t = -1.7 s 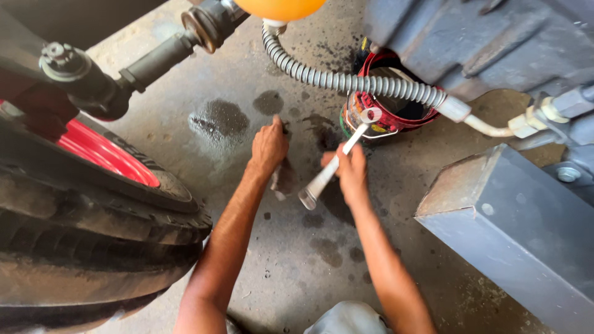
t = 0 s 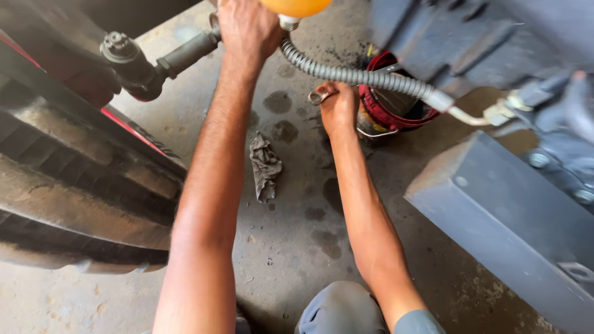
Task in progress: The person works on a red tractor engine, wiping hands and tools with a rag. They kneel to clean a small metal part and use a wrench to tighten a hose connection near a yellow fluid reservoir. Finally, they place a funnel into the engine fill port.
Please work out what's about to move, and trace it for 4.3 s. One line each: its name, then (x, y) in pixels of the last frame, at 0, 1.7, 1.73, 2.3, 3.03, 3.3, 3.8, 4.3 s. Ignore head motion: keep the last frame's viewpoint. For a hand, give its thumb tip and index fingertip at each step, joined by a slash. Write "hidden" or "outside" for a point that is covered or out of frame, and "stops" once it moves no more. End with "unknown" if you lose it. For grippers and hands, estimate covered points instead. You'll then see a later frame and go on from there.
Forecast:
long silver ring wrench: (321, 96) (285, 172) (286, 172) (297, 178) (306, 229) (284, 263) (337, 267) outside
dirty grey rag: (265, 167) (303, 165) (302, 166) (310, 177) (323, 232) (309, 267) (350, 331) outside
open red waste-oil bucket: (394, 97) (394, 97) (394, 97) (389, 102) (370, 176) (355, 217) (348, 227) outside
left hand: (284, 6)/(273, 4) (294, 151)/(296, 154) (295, 150)/(297, 152) (311, 159)/(313, 159) (318, 212)/(319, 204) (301, 244)/(304, 236) (347, 283)/(351, 265) outside
right hand: (336, 79)/(336, 80) (360, 143)/(355, 151) (383, 133)/(374, 145) (397, 113)/(385, 120) (370, 219)/(363, 220) (354, 262)/(349, 263) (370, 217)/(361, 227) (287, 316)/outside

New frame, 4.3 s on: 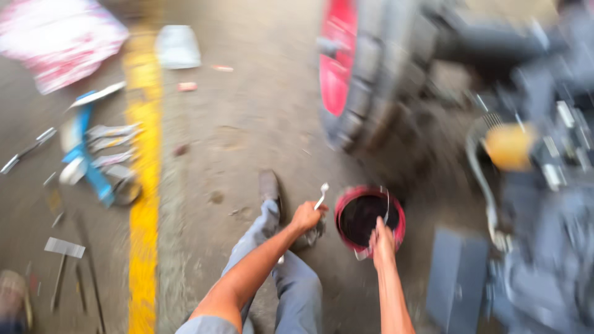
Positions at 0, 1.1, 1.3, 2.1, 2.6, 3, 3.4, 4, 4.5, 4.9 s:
long silver ring wrench: (314, 209) (11, 187) (6, 171) outside (38, 103) outside hidden hidden hidden hidden
dirty grey rag: (313, 232) (69, 174) (65, 163) (43, 77) (99, 49) outside outside outside outside outside
open red waste-oil bucket: (369, 219) (107, 72) (91, 46) (91, 31) (91, 31) (91, 31) (91, 31) hidden hidden hidden
left hand: (321, 212)/(326, 208) (54, 174)/(56, 163) (50, 167)/(51, 156) (23, 78)/(32, 71) (51, 104)/(64, 104) (24, 1)/(44, 3) outside outside outside outside
right hand: (380, 218)/(378, 231) (85, 75)/(106, 73) (64, 48)/(86, 46) (34, 60)/(46, 66) (96, 37)/(99, 42) outside outside unknown

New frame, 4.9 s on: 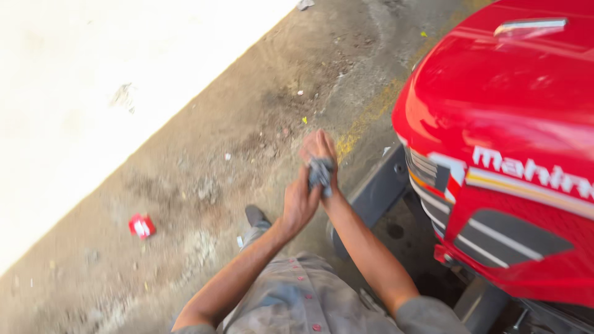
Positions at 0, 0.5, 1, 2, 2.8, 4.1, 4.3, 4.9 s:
dirty grey rag: (320, 173) (344, 84) (369, 17) outside (539, 28) (540, 74) stops
clear plastic bag: hidden hidden hidden outside (534, 76) outside outside hidden
red-orange patterned cloth: hidden hidden hidden outside (533, 77) outside outside outside
left hand: (316, 184)/(310, 171) (352, 63)/(352, 48) outside outside (576, 20)/(571, 22) outside outside outside
right hand: (313, 149)/(315, 139) (359, 40)/(381, 39) outside outside (533, 66)/(532, 73) outside outside outside

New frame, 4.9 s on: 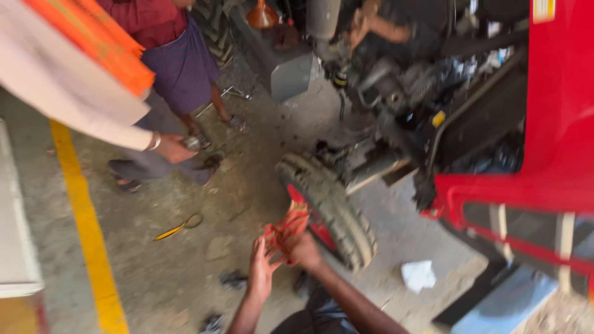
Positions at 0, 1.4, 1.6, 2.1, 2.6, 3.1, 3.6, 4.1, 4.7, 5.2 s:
red-orange patterned cloth: (287, 232) (322, 125) (240, 5) (326, 113) (360, 97) (362, 82) (360, 96) (359, 93) (363, 93) (365, 90)
orange funnel: (263, 16) outside outside (368, 23) (408, 30) (413, 19) (414, 28) (408, 16) outside outside
left hand: (265, 241)/(273, 237) outside outside (346, 97)/(353, 103) (383, 81)/(381, 85) (391, 69)/(385, 75) (380, 81)/(380, 91) (380, 78)/(378, 89) (382, 77)/(381, 87) (384, 74)/(384, 85)
right hand: (284, 244)/(280, 238) (322, 113)/(321, 115) (317, 93)/(316, 98) (370, 110)/(374, 109) (390, 105)/(395, 106) (390, 98)/(391, 101) (394, 99)/(395, 106) (392, 99)/(392, 100) (389, 91)/(404, 83) (380, 105)/(387, 102)

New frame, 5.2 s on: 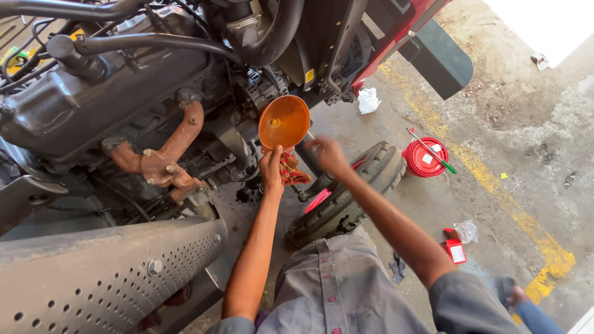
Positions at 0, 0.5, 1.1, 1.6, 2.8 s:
red-orange patterned cloth: (292, 170) (294, 176) (295, 175) (295, 174) (307, 171)
left hand: (277, 146)/(287, 146) (281, 146)/(286, 147) (282, 147)/(288, 145) (283, 146)/(288, 144) (288, 152)/(291, 149)
right hand: (313, 151)/(307, 143) (348, 202)/(338, 200) (403, 137)/(397, 132) (407, 127)/(406, 119) (469, 262)/(460, 256)

